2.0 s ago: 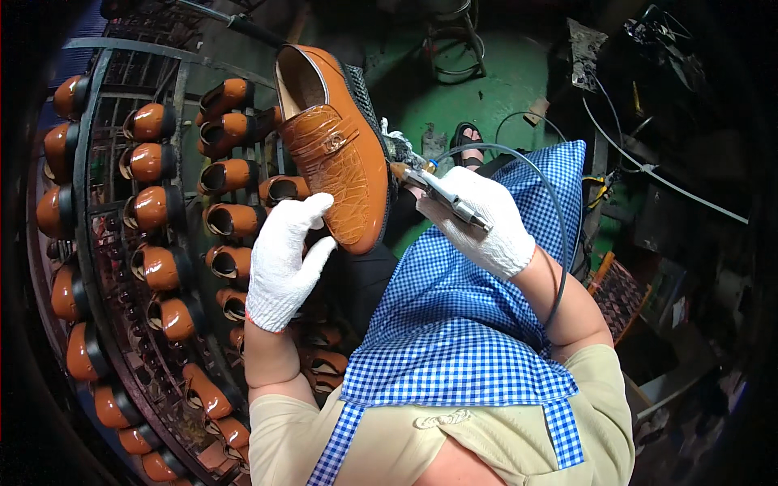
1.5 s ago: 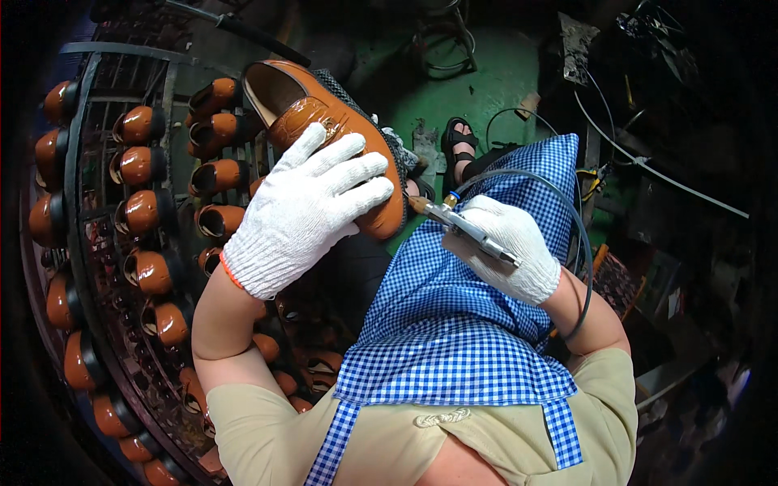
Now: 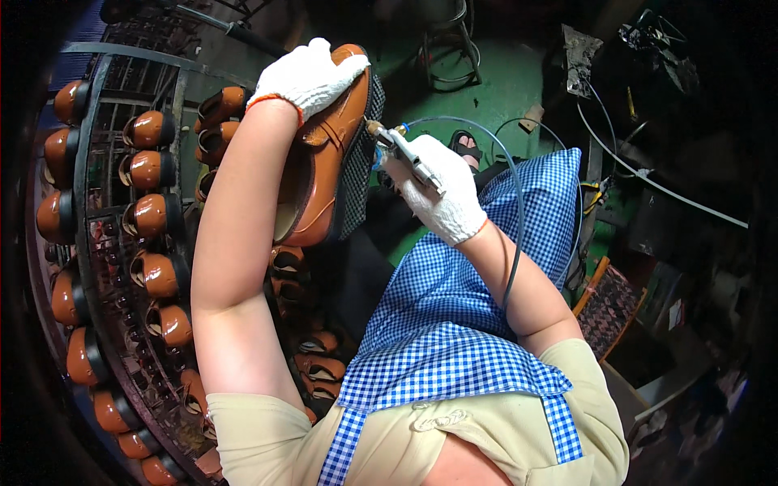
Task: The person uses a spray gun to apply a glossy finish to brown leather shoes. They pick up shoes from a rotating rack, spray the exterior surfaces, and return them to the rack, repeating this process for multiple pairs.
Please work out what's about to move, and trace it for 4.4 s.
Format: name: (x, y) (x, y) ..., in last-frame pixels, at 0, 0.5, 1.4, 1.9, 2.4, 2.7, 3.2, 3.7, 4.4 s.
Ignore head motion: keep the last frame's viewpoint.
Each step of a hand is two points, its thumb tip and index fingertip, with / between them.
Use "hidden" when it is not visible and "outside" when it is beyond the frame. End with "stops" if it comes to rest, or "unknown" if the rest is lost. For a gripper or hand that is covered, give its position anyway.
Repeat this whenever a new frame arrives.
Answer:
metal spray gun with hose: (406, 154) (384, 206) (453, 167) (446, 138) (448, 114) (444, 111) (448, 121) (447, 135) (437, 163)
brown leather loafer: (323, 148) (322, 149) (307, 153) (300, 191) (205, 366) (183, 348) (182, 359) stops
brown leather loafer: (170, 323) (170, 323) (170, 323) (170, 323) (170, 323) (170, 323) (172, 313) (221, 343) (325, 153)
black mesh turntable platform: (357, 164) (355, 157) (344, 152) stops
left hand: (365, 60)/(317, 57) (354, 59)/(308, 54) (271, 201)/(255, 172) (342, 273)/(314, 258) (293, 399)/(272, 417) (202, 335)/(193, 336) (198, 290)/(180, 293) (313, 387)/(260, 378) (369, 234)/(350, 214)
right hand: (387, 168)/(393, 159) (368, 218)/(373, 199) (438, 188)/(440, 167) (428, 144)/(432, 126) (431, 123)/(442, 107) (427, 122)/(439, 106) (432, 127)/(439, 113) (424, 151)/(429, 115) (424, 185)/(430, 165)

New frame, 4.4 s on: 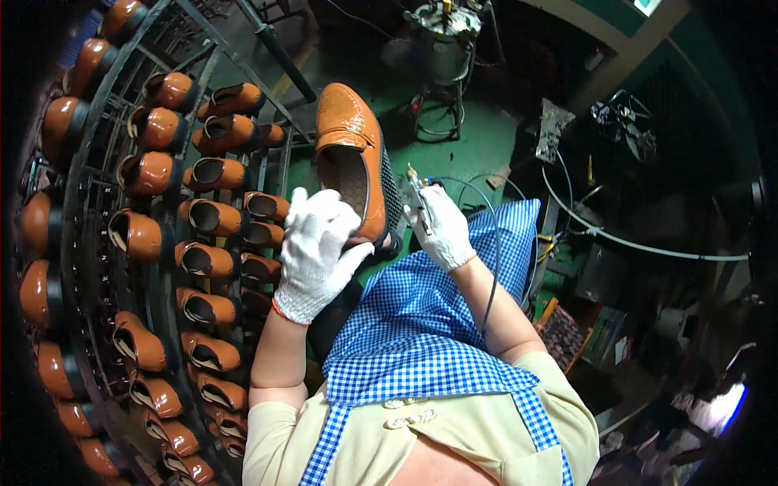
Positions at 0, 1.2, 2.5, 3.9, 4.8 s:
metal spray gun with hose: (421, 198) (423, 237) (462, 245) (412, 210) (458, 259)
brown leather loafer: (350, 162) (346, 161) (364, 153) (346, 158) (353, 159)
black mesh turntable platform: (387, 182) (387, 182) (405, 163) (376, 158) (374, 152)
left hand: (363, 243)/(356, 219) (313, 252)/(318, 234) (391, 208)/(417, 183) (302, 234)/(297, 193) (368, 234)/(405, 205)
right hand: (406, 215)/(414, 199) (405, 248)/(408, 240) (442, 251)/(445, 247) (395, 220)/(396, 210) (440, 271)/(445, 262)

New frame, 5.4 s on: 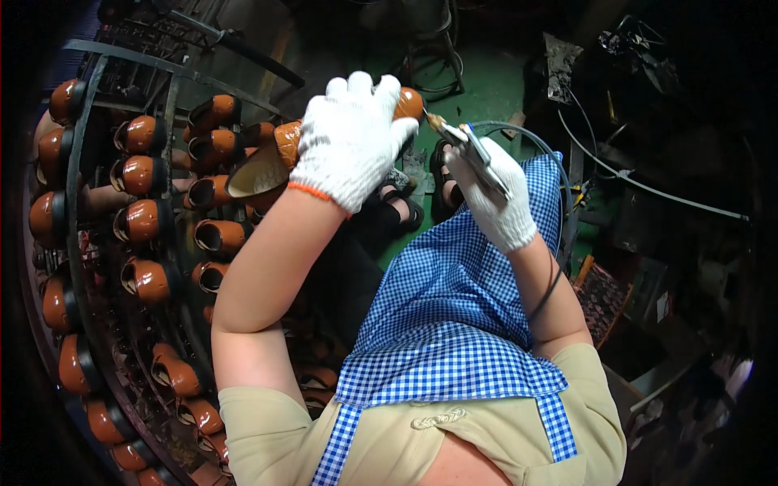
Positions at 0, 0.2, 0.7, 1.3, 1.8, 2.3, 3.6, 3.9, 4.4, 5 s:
metal spray gun with hose: (470, 152) (438, 132) (403, 160) (386, 239) (448, 183) (468, 174) (458, 161) (456, 154) (449, 155) (426, 165)
brown leather loafer: (319, 140) (346, 109) (321, 158) (320, 159) (318, 159) (326, 144) (239, 257) (216, 315) (182, 299) (169, 331)
black mesh turntable platform: (363, 145) (366, 148) (353, 175) (350, 163) (338, 166) stops
left hand: (408, 121)/(384, 84) (385, 85)/(354, 68) (350, 65)/(302, 62) (344, 65)/(296, 58) (298, 154)/(291, 139) (306, 181)/(296, 152) (209, 331)/(218, 295) (217, 369)/(218, 339) (149, 321)/(141, 312) (290, 176)/(289, 163)
right hand: (449, 162)/(454, 160) (415, 137)/(423, 135) (385, 170)/(391, 167) (368, 249)/(377, 238) (437, 191)/(445, 184) (454, 180)/(461, 178) (444, 174)/(444, 164) (440, 164)/(441, 156) (432, 168)/(434, 157) (408, 188)/(416, 170)

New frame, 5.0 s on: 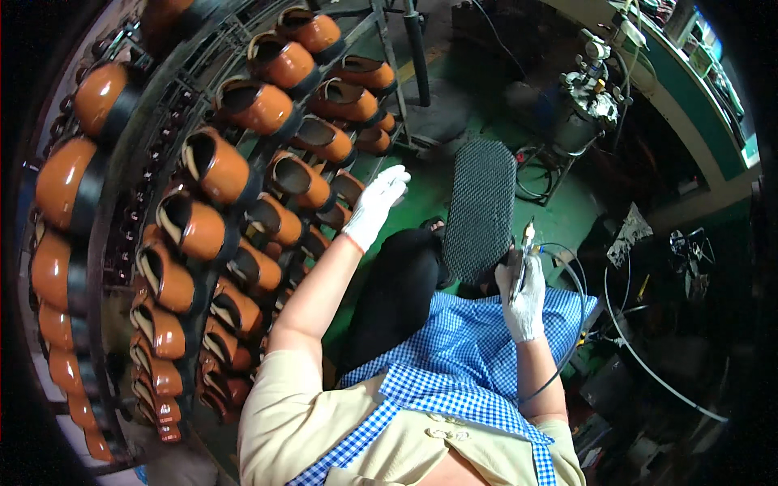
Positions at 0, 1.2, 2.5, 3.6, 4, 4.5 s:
metal spray gun with hose: (523, 261) (518, 265) (506, 312) (505, 338) (529, 343) (569, 276)
brown leather loafer: hidden (386, 186) (472, 208) (493, 220) (523, 231) (548, 214)
black mesh turntable platform: (479, 210) (479, 210) (477, 236) (497, 239) (519, 235) hidden
left hand: (398, 184)/(400, 171) (375, 236)/(373, 230) (400, 291)/(423, 282) (431, 304)/(459, 299) (485, 290)/(538, 284) (560, 203)/(566, 179)
right hand: (498, 270)/(511, 260) (492, 274)/(503, 262) (492, 318)/(493, 309) (489, 343)/(494, 333) (513, 344)/(520, 337) (555, 272)/(557, 269)

